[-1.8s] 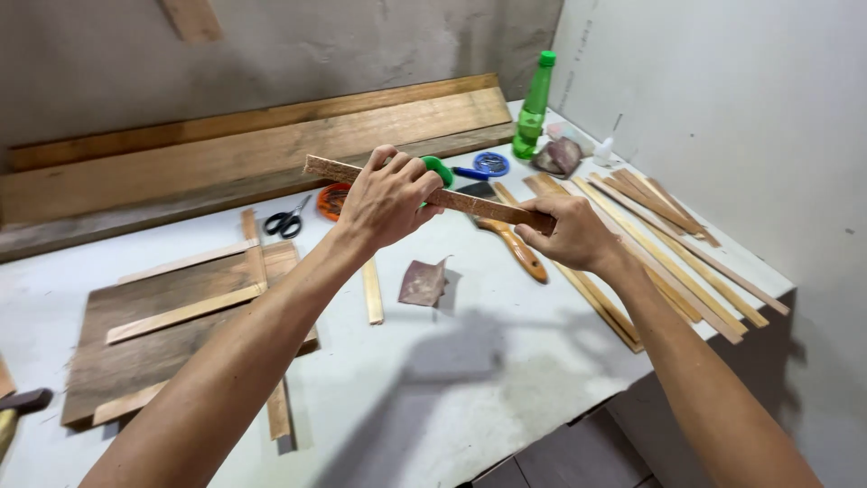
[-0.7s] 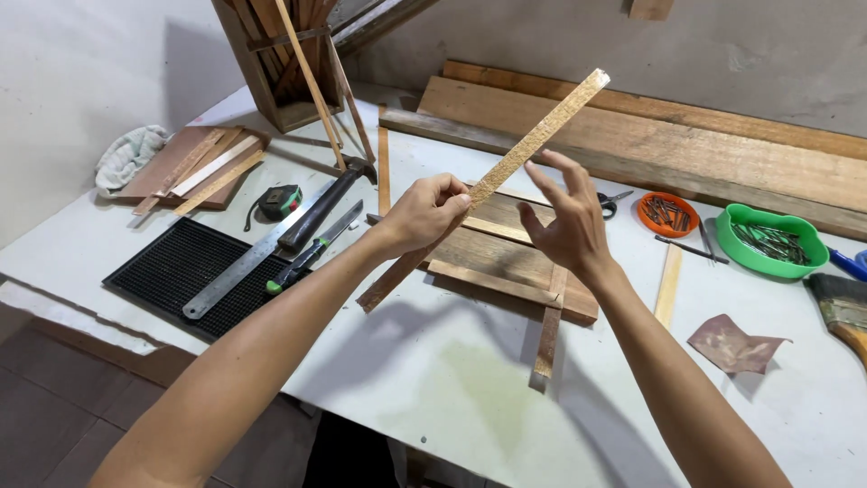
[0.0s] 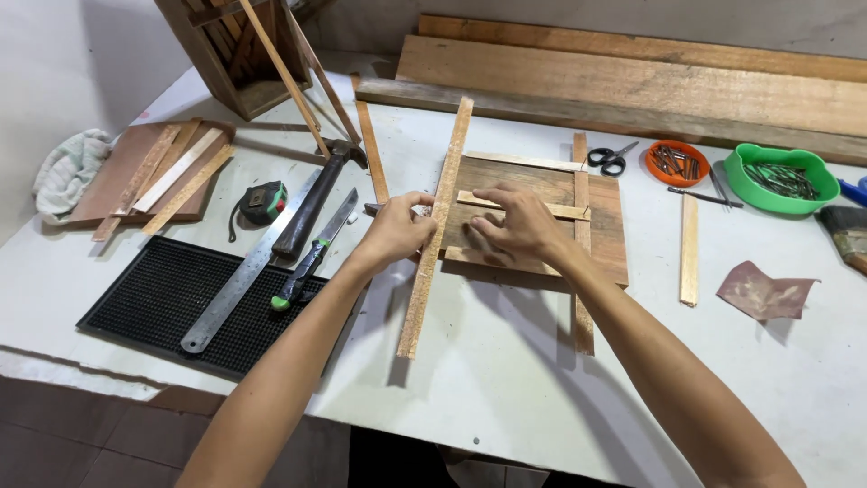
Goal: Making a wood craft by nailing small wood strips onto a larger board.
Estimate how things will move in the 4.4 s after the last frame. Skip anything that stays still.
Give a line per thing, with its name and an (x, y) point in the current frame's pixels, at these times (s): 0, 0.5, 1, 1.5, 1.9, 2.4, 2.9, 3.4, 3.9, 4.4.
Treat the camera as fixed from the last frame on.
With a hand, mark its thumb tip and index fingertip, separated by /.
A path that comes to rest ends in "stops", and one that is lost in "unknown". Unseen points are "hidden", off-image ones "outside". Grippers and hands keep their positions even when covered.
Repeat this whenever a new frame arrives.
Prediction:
wood rail with three nailed crosspieces: (526, 206) (515, 203) (513, 205) (513, 207) (515, 205) (514, 204) (507, 206) stops
left hand: (432, 222)/(436, 205) (430, 228)/(424, 200) (433, 233)/(421, 224) (432, 234)/(427, 212) (425, 230)/(425, 205) (418, 235)/(420, 203) (431, 221)/(435, 195) (431, 226)/(433, 196) (439, 221)/(437, 212) (436, 220)/(433, 213)
right hand: (475, 222)/(476, 195) (465, 226)/(471, 210) (463, 228)/(468, 214) (465, 229)/(470, 214) (477, 211)/(478, 187) (481, 200)/(481, 192) (472, 203)/(471, 195) (470, 202)/(470, 195) (447, 259)/(457, 237) (453, 263)/(459, 248)

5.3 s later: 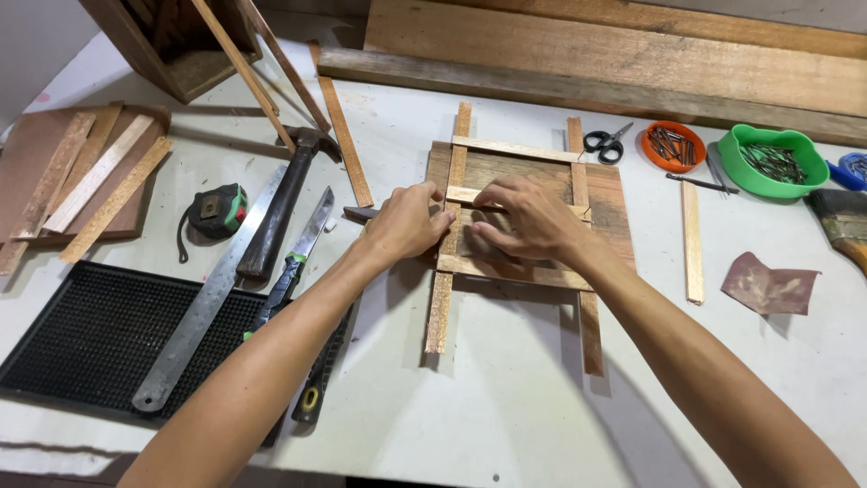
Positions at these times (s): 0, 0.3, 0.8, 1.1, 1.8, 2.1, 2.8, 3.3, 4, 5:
long speckled wood strip: (451, 222) (446, 237) (446, 238) (447, 238) (446, 241) (446, 241) (441, 242) (446, 228) stops
left hand: (452, 218)/(439, 205) (461, 183)/(442, 175) (462, 186)/(446, 176) (461, 187)/(447, 175) (464, 188)/(446, 174) (464, 189)/(446, 172) (432, 185)/(430, 174) (456, 231)/(440, 212) (454, 230)/(439, 220) (453, 237)/(433, 245)
right hand: (479, 229)/(482, 209) (482, 168)/(481, 157) (484, 153)/(479, 147) (482, 157)/(478, 150) (477, 162)/(475, 152) (474, 163)/(473, 153) (466, 208)/(466, 195) (472, 212)/(471, 198) (470, 211)/(470, 198) (568, 231)/(566, 224)

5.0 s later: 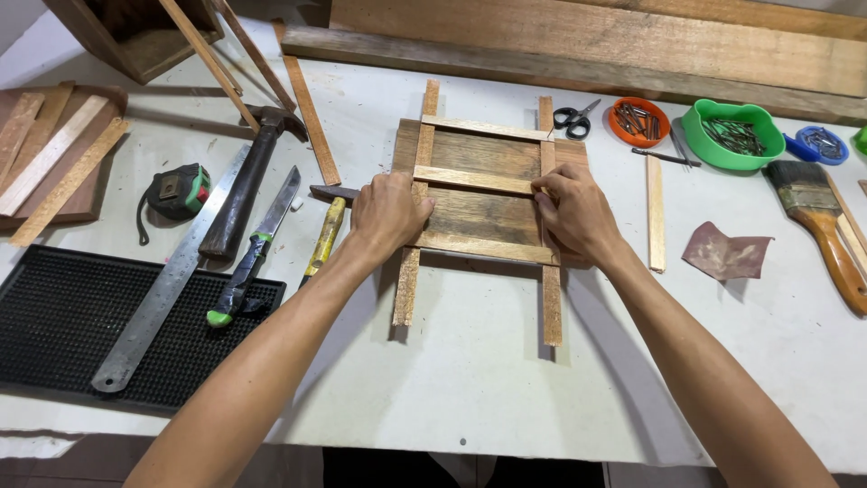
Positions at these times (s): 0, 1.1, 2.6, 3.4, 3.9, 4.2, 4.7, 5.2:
long speckled wood strip: (419, 198) (413, 216) (414, 215) (412, 212) (413, 216) (412, 222) (421, 218) (425, 206)
wood rail with three nailed crosspieces: (481, 182) (484, 205) (493, 218) (492, 219) (486, 217) (481, 217) (483, 209) (434, 185)
left hand: (427, 203)/(407, 211) (431, 166)/(412, 174) (434, 164)/(413, 159) (440, 161)/(414, 125) (408, 139)/(413, 143) (402, 134)/(415, 134) (444, 158)/(427, 160) (600, 178)/(597, 161)
right hand: (538, 194)/(536, 189) (456, 154)/(457, 140) (443, 142)/(439, 133) (441, 146)/(438, 136) (436, 148)/(432, 134) (440, 151)/(431, 134) (475, 162)/(471, 143) (633, 186)/(635, 166)

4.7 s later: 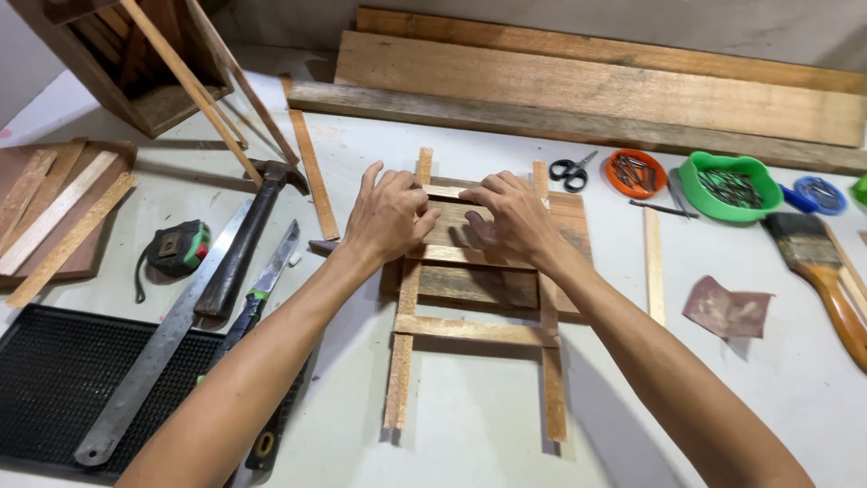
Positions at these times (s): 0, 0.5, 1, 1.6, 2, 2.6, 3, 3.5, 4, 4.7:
wood rail with three nailed crosspieces: (481, 258) (450, 235) stops
small nail: hidden hidden hidden hidden hidden hidden hidden (841, 165) (852, 188) (817, 256)
left hand: (436, 215)/(420, 217) (596, 238)/(592, 220) (757, 272)/(753, 256) (837, 251)/(822, 242) (832, 216)/(833, 199) (823, 161)/(812, 164) (803, 163)/(798, 165) (828, 152)/(821, 150) (845, 184)/(835, 182) (799, 255)/(787, 251)
right hand: (468, 218)/(465, 199) (630, 248)/(632, 227) (803, 294)/(812, 274) outside outside (847, 179)/(846, 177) (820, 175)/(819, 175) (838, 166)/(846, 161) (855, 196)/outside (822, 262)/(847, 264)

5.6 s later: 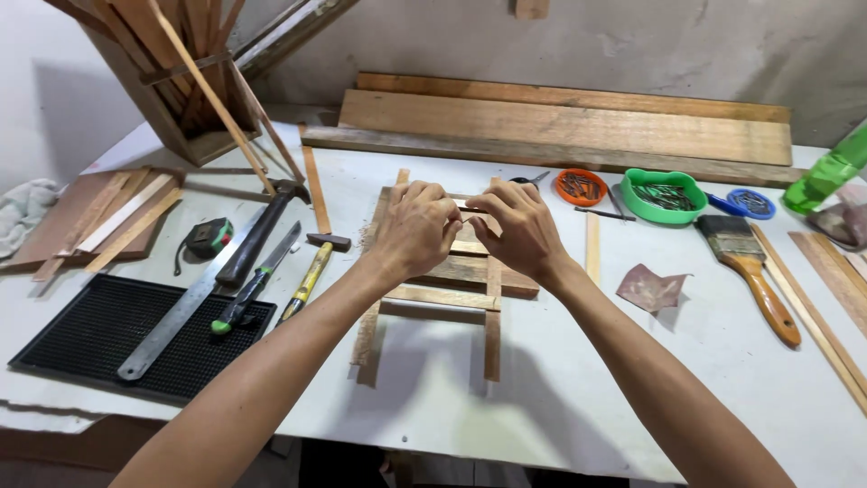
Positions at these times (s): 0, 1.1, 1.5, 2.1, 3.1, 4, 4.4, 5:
small nail: (466, 213) (384, 174) (388, 168) (385, 186) stops
left hand: (459, 226)/(452, 225) (381, 169)/(379, 170) (384, 164)/(383, 168) (379, 189)/(381, 186) (393, 176)/(382, 188) (385, 174)/(376, 197) (348, 177)/(345, 180) (289, 250)/(286, 247)
right hand: (472, 222)/(472, 206) (390, 177)/(391, 171) (391, 174)/(394, 172) (391, 182)/(392, 181) (395, 183)/(396, 185) (406, 191)/(400, 190) (388, 173)/(379, 160) (318, 257)/(296, 246)

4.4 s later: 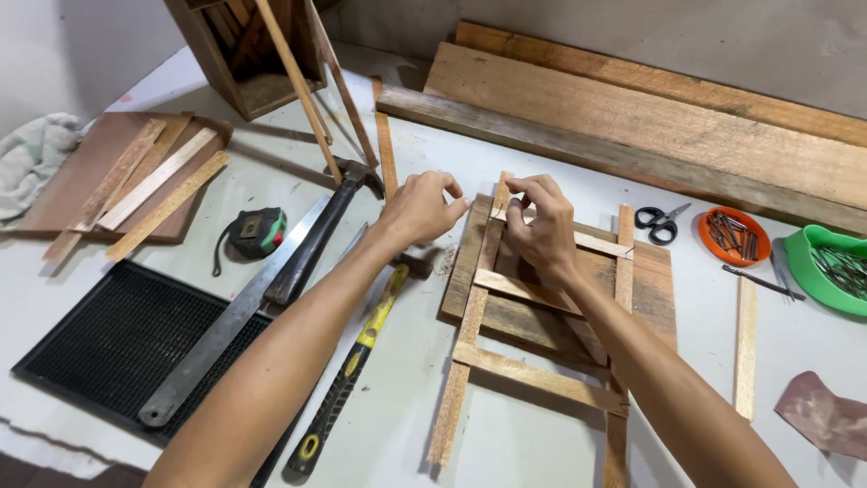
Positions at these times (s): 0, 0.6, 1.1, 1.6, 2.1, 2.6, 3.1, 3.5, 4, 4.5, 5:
small yellow-handled hammer: (358, 355) (358, 355) (365, 335) (398, 316) (421, 240) (425, 226) (432, 235) (427, 243) (424, 250) (470, 227) (434, 256)
left hand: (467, 202)/(458, 201) (386, 292)/(379, 283) (399, 311)/(384, 303) (451, 300)/(434, 288) (458, 229)/(456, 221) (456, 219)/(458, 207) (476, 227)/(508, 187) (472, 238)/(506, 199) (471, 240)/(500, 200) (505, 216)/(542, 165) (473, 247)/(501, 207)
right hand: (517, 201)/(508, 182) (413, 295)/(389, 278) (410, 291)/(394, 274) (469, 283)/(456, 261) (525, 240)/(534, 219) (501, 250)/(519, 225) (501, 250)/(519, 222) (500, 251)/(520, 223) stops

